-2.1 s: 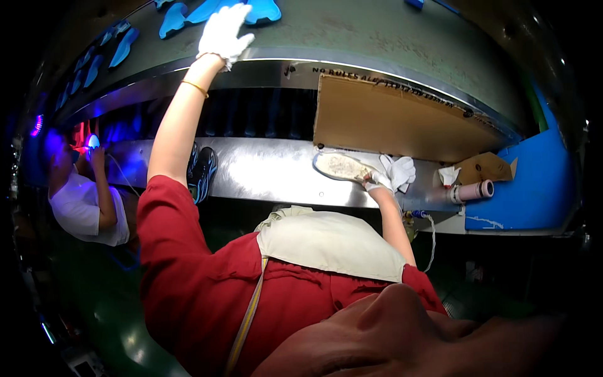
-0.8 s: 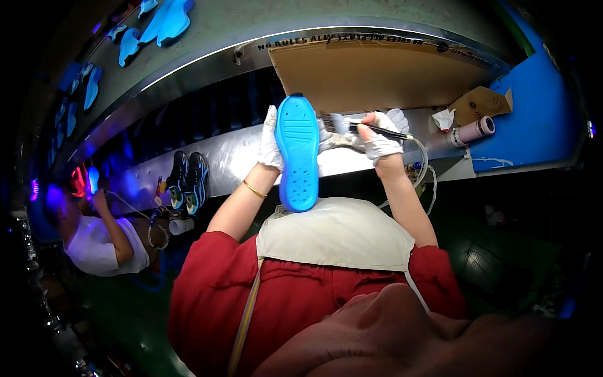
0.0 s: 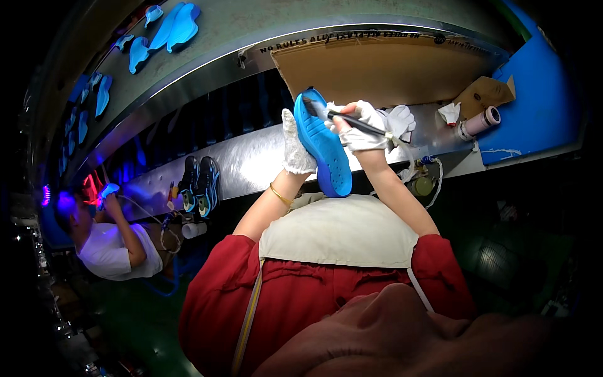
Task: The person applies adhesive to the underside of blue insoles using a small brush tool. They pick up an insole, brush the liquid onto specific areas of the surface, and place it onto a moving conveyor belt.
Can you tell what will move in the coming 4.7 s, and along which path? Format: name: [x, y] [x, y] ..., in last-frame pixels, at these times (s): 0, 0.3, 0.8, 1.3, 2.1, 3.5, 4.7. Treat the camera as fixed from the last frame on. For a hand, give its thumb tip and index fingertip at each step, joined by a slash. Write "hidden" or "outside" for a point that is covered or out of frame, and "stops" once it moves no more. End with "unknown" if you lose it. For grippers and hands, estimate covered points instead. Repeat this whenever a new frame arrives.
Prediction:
blue shoe sole: [322, 143] [312, 144] [317, 151] [293, 112] [276, 92] [320, 117] [326, 139]
black glue brush with hose: [349, 120] [337, 133] [352, 150] [332, 153] [340, 136] [354, 139] [355, 127]
left hand: [278, 110]/[321, 101] [270, 106]/[313, 99] [288, 135]/[323, 132] [258, 114]/[317, 98] [237, 114]/[304, 76] [322, 93]/[327, 102] [297, 118]/[335, 117]
right hand: [333, 120]/[340, 115] [325, 139]/[331, 129] [341, 152]/[346, 149] [326, 148]/[331, 145] [338, 142]/[341, 134] [345, 149]/[345, 142] [347, 127]/[353, 122]

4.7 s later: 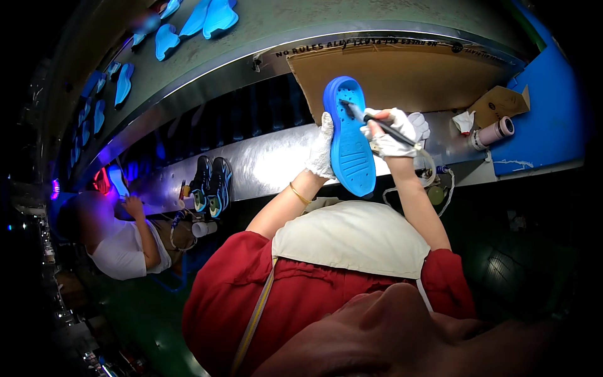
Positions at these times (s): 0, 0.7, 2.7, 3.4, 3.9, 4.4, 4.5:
blue shoe sole: [350, 137] [328, 121] [320, 87] [356, 120] [358, 134] [354, 133] [350, 127]
black glue brush with hose: [379, 124] [358, 156] [362, 166] [361, 159] [378, 158] [416, 119] [388, 137]
left hand: [322, 114]/[359, 116] [298, 108]/[337, 99] [278, 93]/[338, 85] [333, 95]/[349, 108] [350, 108]/[357, 123] [331, 111]/[366, 126] [326, 107]/[365, 120]
right hand: [371, 125]/[377, 119] [351, 155]/[355, 149] [356, 166]/[357, 157] [350, 168]/[349, 158] [367, 171]/[366, 163] [407, 117]/[409, 109] [382, 143]/[384, 135]

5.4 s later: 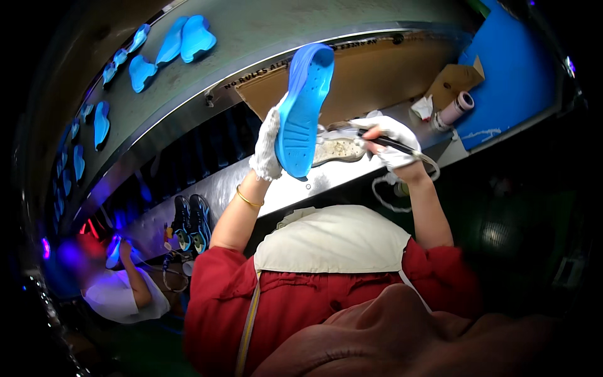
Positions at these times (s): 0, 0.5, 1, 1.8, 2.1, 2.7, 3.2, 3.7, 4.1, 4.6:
blue shoe sole: [304, 110] [316, 6] stops
blue shoe sole: [197, 39] [197, 39] [197, 39] [223, 38] [206, 57] [237, 44] stops
black glue brush with hose: [375, 138] [391, 128] [361, 124] [381, 138] [386, 136] [378, 138] [383, 145] [410, 155] [402, 150] [378, 142]
dark shoe upper with pale bottom: hidden hidden hidden hidden hidden hidden hidden [302, 98] [292, 122] hidden
left hand: [272, 105]/[303, 96] [276, 31]/[268, 16] [161, 99]/[144, 91] [232, 55]/[227, 49] [140, 86]/[156, 71] [215, 44]/[212, 43] [263, 140]/[265, 131] [308, 104]/[306, 96] [286, 132]/[284, 128] [246, 88]/[233, 68]
right hand: [367, 146]/[368, 141] [393, 138]/[398, 126] [366, 126]/[369, 115] [384, 140]/[386, 131] [386, 138]/[388, 130] [382, 139]/[384, 131] [389, 147]/[391, 137] [413, 156]/[418, 148] [405, 151]/[409, 143] [377, 145]/[379, 137]

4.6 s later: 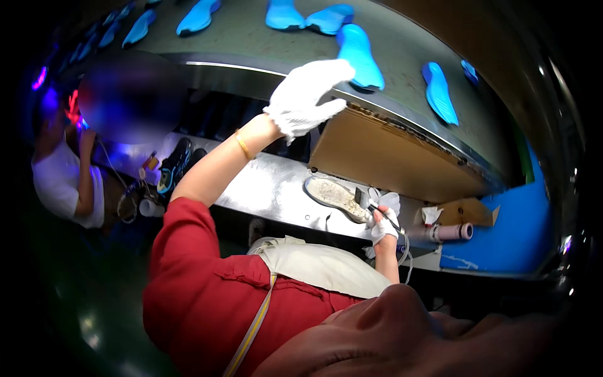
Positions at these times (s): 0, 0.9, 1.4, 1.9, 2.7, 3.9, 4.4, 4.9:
blue shoe sole: [359, 57] [314, 202] [342, 206] [333, 200] [326, 205] [343, 141] [367, 178] [354, 181]
black glue brush with hose: [377, 210] [386, 212] [382, 194] [359, 203] [358, 226] [362, 204] [365, 214] [367, 220]
left hand: [341, 100]/[349, 76] [310, 137]/[350, 165] [325, 162]/[356, 166] [319, 155]/[349, 164] [321, 184]/[337, 196] [318, 146]/[372, 149] [376, 165]/[368, 168] [376, 171]/[364, 174]
right hand: [374, 212]/[380, 207] [381, 211]/[386, 207] [374, 187]/[380, 185] [352, 199]/[358, 196] [351, 224]/[355, 221] [367, 210]/[370, 203] [358, 219]/[362, 213] [356, 223]/[362, 219]

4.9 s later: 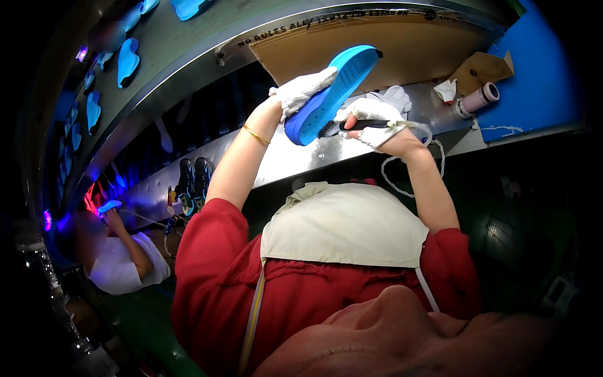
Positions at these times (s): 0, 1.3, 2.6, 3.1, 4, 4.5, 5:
blue shoe sole: [332, 95] [336, 120] [321, 80] [307, 65] [303, 62] [324, 70] [341, 97]
black glue brush with hose: [358, 124] [372, 115] [357, 119] [354, 127] [350, 147] [339, 146] [353, 133]
left hand: [336, 72]/[337, 83] [302, 92]/[342, 92] [281, 83]/[329, 67] [266, 79]/[317, 57] [259, 65]/[313, 53] [284, 55]/[335, 65] [320, 68]/[332, 81]
right hand: [349, 133]/[351, 127] [356, 112]/[364, 105] [351, 125]/[355, 119] [346, 127]/[349, 125] [339, 149]/[342, 145] [335, 155]/[334, 148] [345, 145]/[341, 138]

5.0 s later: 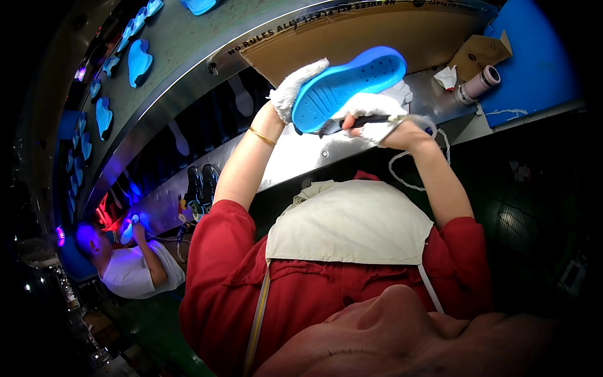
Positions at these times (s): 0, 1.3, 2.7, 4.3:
blue shoe sole: [345, 89] [327, 76] outside outside
blue shoe sole: hidden hidden outside [294, 136]
black glue brush with hose: [358, 121] [385, 125] [399, 93] [338, 96]
left hand: [321, 61]/[335, 73] [298, 64]/[336, 70] outside [243, 107]/[293, 90]
right hand: [352, 133]/[346, 126] [379, 123]/[374, 122] [393, 100]/[397, 91] [328, 99]/[333, 90]

